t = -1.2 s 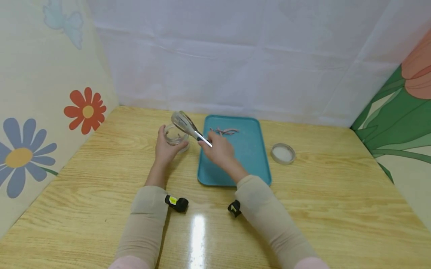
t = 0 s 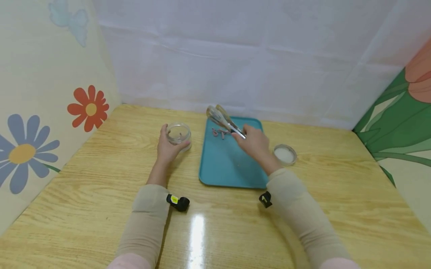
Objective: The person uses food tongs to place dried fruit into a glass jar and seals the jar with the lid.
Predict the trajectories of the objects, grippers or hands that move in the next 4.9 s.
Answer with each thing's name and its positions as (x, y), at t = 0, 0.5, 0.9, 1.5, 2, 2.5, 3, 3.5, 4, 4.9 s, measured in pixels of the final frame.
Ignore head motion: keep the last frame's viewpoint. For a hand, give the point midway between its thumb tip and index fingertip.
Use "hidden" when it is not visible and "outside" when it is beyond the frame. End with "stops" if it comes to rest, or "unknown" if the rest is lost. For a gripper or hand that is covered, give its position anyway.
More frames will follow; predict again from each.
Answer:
metal food tongs: (228, 123) (229, 126) (228, 132) (226, 135) (228, 136) (228, 138) (230, 139) (227, 134) (213, 128) (199, 136)
dried fruit strip: (215, 132) (215, 132) (215, 132) (215, 132) (214, 132) (212, 133) (212, 134) (209, 123) (192, 112) (177, 121)
right hand: (231, 136) (233, 138) (231, 142) (229, 145) (230, 147) (230, 148) (233, 150) (230, 146) (216, 141) (204, 148)

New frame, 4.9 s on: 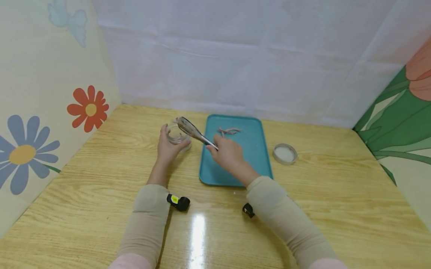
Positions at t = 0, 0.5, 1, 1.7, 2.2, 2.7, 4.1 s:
metal food tongs: (199, 135) (202, 135) (214, 131) (231, 129) (235, 137) (236, 140) (233, 135)
dried fruit strip: (223, 132) (223, 132) hidden hidden hidden (222, 130) (213, 125)
right hand: (204, 148) (206, 148) (216, 142) (235, 142) (238, 148) (239, 150) (236, 148)

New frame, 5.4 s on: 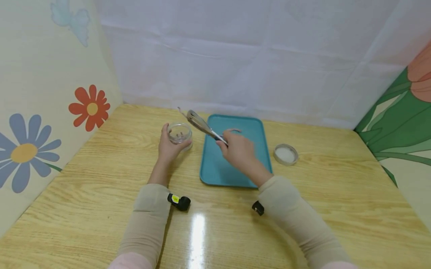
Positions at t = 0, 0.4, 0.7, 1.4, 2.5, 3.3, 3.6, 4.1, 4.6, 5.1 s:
metal food tongs: (209, 129) (203, 132) (202, 134) (206, 133) (231, 130) (236, 137) (237, 140) (238, 142) (238, 144) (241, 144)
dried fruit strip: (183, 113) (178, 117) (177, 126) hidden hidden hidden hidden hidden hidden hidden
right hand: (214, 144) (209, 147) (208, 148) (212, 147) (237, 143) (241, 148) (241, 150) (240, 151) stops

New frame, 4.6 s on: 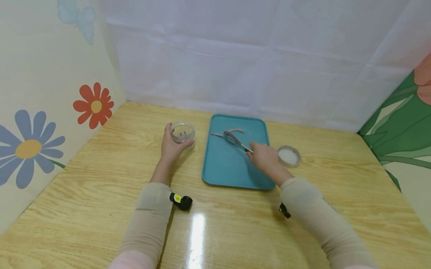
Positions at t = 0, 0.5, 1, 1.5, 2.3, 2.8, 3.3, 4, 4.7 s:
metal food tongs: (241, 144) (244, 144) (243, 136) (236, 129) (213, 127) (211, 131) (208, 131) (216, 128) (237, 124)
dried fruit strip: (219, 135) (221, 135) (222, 123) (213, 114) (186, 110) (183, 116) (183, 129) hidden hidden
right hand: (243, 154) (245, 154) (245, 148) (238, 142) (218, 141) (215, 145) (214, 145) (218, 140) (240, 136)

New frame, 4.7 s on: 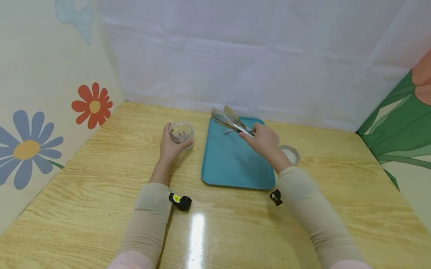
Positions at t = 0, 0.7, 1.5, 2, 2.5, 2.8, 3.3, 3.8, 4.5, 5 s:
metal food tongs: (236, 124) (249, 127) (251, 134) (250, 135) (251, 137) (250, 135) (247, 129) (238, 123) (215, 125) (207, 130)
dried fruit strip: (231, 132) (231, 132) (231, 132) (231, 130) (232, 130) (231, 129) (228, 120) (215, 113) (190, 116) (179, 124)
right hand: (239, 136) (252, 138) (253, 143) (251, 146) (251, 147) (251, 146) (248, 141) (239, 135) (219, 137) (212, 141)

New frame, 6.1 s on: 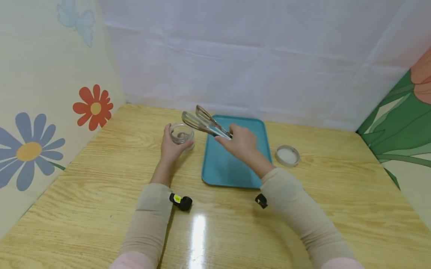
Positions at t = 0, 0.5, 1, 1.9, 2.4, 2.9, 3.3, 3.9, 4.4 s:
metal food tongs: (211, 126) (229, 123) (255, 122) (294, 127) (307, 130) (313, 136) (317, 141) (318, 146) (316, 146)
right hand: (216, 138) (232, 135) (257, 134) (295, 142) (307, 144) (312, 151) (315, 154) (314, 159) (312, 161)

